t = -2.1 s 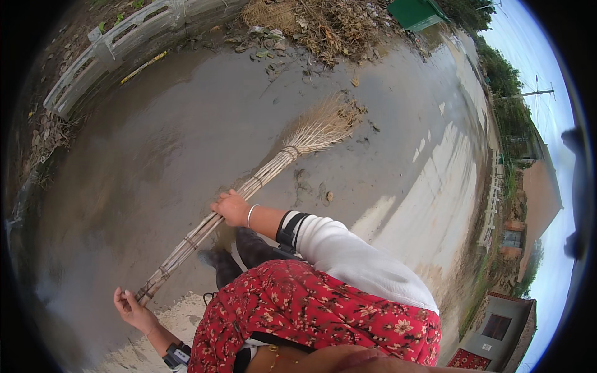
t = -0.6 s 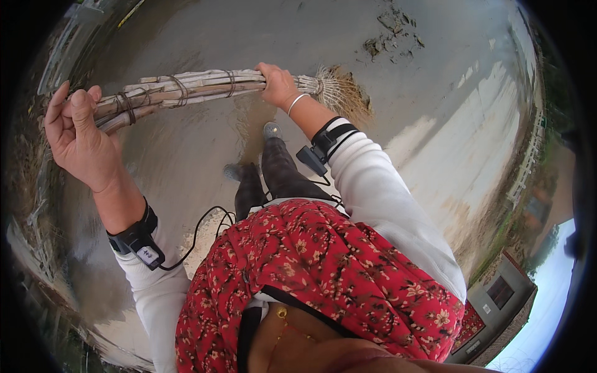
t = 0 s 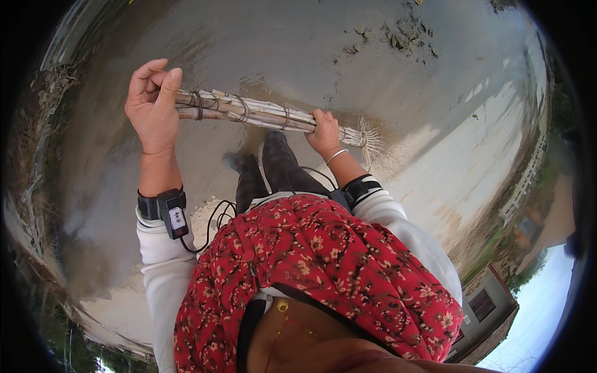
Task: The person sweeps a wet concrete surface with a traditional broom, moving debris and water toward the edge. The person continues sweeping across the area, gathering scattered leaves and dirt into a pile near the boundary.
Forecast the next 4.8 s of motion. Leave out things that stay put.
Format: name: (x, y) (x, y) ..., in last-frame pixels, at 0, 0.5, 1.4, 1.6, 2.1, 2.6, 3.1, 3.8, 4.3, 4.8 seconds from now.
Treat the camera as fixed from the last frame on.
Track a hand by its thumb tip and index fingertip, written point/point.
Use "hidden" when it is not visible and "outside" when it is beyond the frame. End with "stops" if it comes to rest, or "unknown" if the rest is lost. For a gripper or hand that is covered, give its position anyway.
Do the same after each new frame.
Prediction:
bundled straw broom: (294, 120) (276, 75) (348, 29) outside (262, 56) (356, 9) (297, 43) (152, 45) outside outside
left hand: (178, 70)/(166, 62) (114, 114)/(100, 114) (171, 250)/(153, 253) (196, 365)/(184, 361) (199, 261)/(200, 259) (269, 11)/(265, 13) (168, 153)/(162, 156) (188, 261)/(188, 262) outside outside
right hand: (309, 127)/(311, 116) (291, 77)/(286, 65) (332, 60)/(313, 55) (289, 55)/(266, 58) (258, 100)/(246, 100) (362, 22)/(351, 18) (313, 50)/(299, 48) (174, 77)/(166, 87) outside outside

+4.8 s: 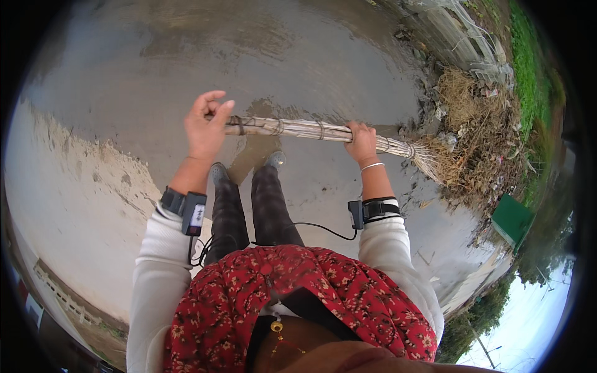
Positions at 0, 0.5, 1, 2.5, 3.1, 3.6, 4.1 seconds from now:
bundled straw broom: (331, 132) (275, 66) (346, 113) (278, 207) (245, 212) (288, 246) (282, 286)
left hand: (229, 103)/(223, 96) (142, 151)/(136, 148) (279, 95)/(273, 88) (145, 219)/(139, 208) (106, 254)/(104, 249) (150, 280)/(147, 275) (147, 302)/(144, 296)
right hand: (348, 139)/(347, 128) (279, 70)/(269, 63) (356, 115)/(355, 105) (284, 198)/(280, 190) (220, 205)/(214, 194) (256, 238)/(253, 232) (255, 275)/(251, 269)

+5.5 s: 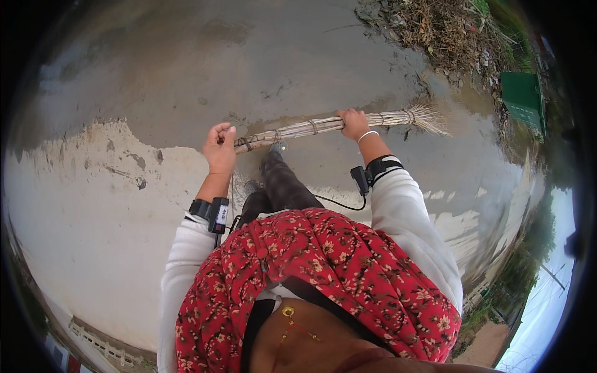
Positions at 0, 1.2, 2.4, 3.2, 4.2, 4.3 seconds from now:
bundled straw broom: (331, 124) (369, 168) (375, 139) (351, 235) (418, 196) (418, 196)
left hand: (232, 129)/(228, 126) (303, 183)/(298, 179) (308, 159)/(299, 156) (291, 288)/(284, 288) (381, 222)/(378, 220) (385, 220)/(382, 219)
right hand: (345, 127)/(339, 119) (366, 164)/(363, 157) (375, 132)/(371, 125) (353, 207)/(348, 202) (414, 189)/(411, 184) (418, 187)/(415, 182)

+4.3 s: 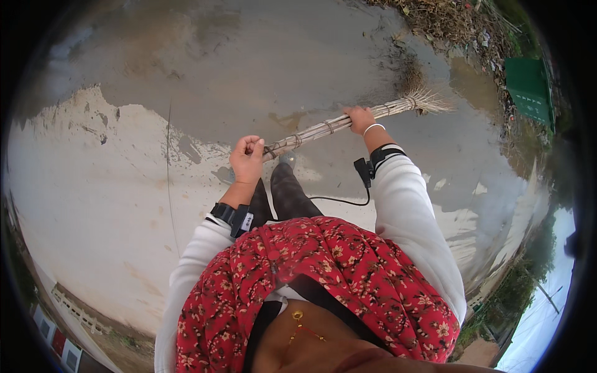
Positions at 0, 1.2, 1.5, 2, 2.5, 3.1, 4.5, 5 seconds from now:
bundled straw broom: (336, 124) (286, 94) (360, 77) (347, 109) (392, 91) (365, 117) (356, 176) (260, 218)
left hand: (259, 143)/(255, 141) (166, 201)/(167, 201) (294, 81)/(290, 79) (203, 176)/(202, 175) (348, 83)/(344, 79) (241, 109)/(230, 99) (203, 244)/(195, 241) outside
right hand: (352, 124)/(345, 117) (263, 122)/(254, 117) (364, 84)/(357, 76) (317, 130)/(311, 125) (396, 96)/(393, 89) (333, 130)/(334, 118) (332, 183)/(325, 176) (246, 265)/(237, 267)

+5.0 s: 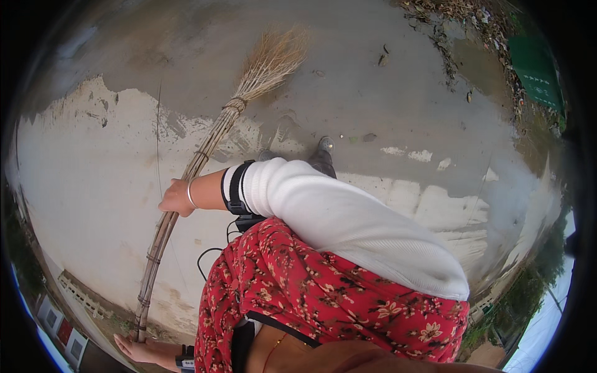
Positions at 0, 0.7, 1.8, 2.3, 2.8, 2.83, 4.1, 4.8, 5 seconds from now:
bundled straw broom: (201, 160) (379, 129) (299, 99) (388, 114) (379, 180) (375, 183) (436, 183) (398, 215) (408, 212)
left hand: (116, 334)/(115, 334) (289, 133)/(282, 132) (225, 217)/(221, 213) (328, 128)/(323, 120) (280, 232)/(275, 225) (274, 241)/(269, 234) (384, 204)/(381, 197) (351, 343)/(344, 340) (373, 338)/(366, 335)
right hand: (184, 209)/(175, 211) (390, 132)/(384, 125) (289, 121)/(280, 118) (395, 112)/(390, 106) (373, 178)/(367, 175) (368, 182)/(362, 178) (434, 176)/(430, 169) (388, 236)/(382, 240) (396, 233)/(391, 237)

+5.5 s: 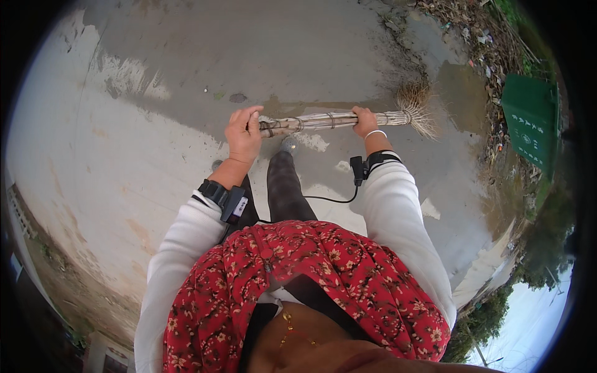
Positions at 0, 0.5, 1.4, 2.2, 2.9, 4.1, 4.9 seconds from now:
bundled straw broom: (343, 119) (345, 155) (232, 45) (352, 42) (391, 56) (334, 139) (353, 144)
left hand: (255, 114)/(259, 108) (230, 139)/(232, 132) (105, 201)/(106, 193) (235, 69)/(234, 63) (312, 49)/(310, 43) (215, 130)/(212, 122) (232, 153)/(230, 147)
right hand: (356, 123)/(352, 114) (353, 161)/(350, 152) (216, 78)/(207, 77) (359, 50)/(352, 45) (397, 68)/(392, 58) (328, 143)/(327, 132) (337, 144)/(336, 131)

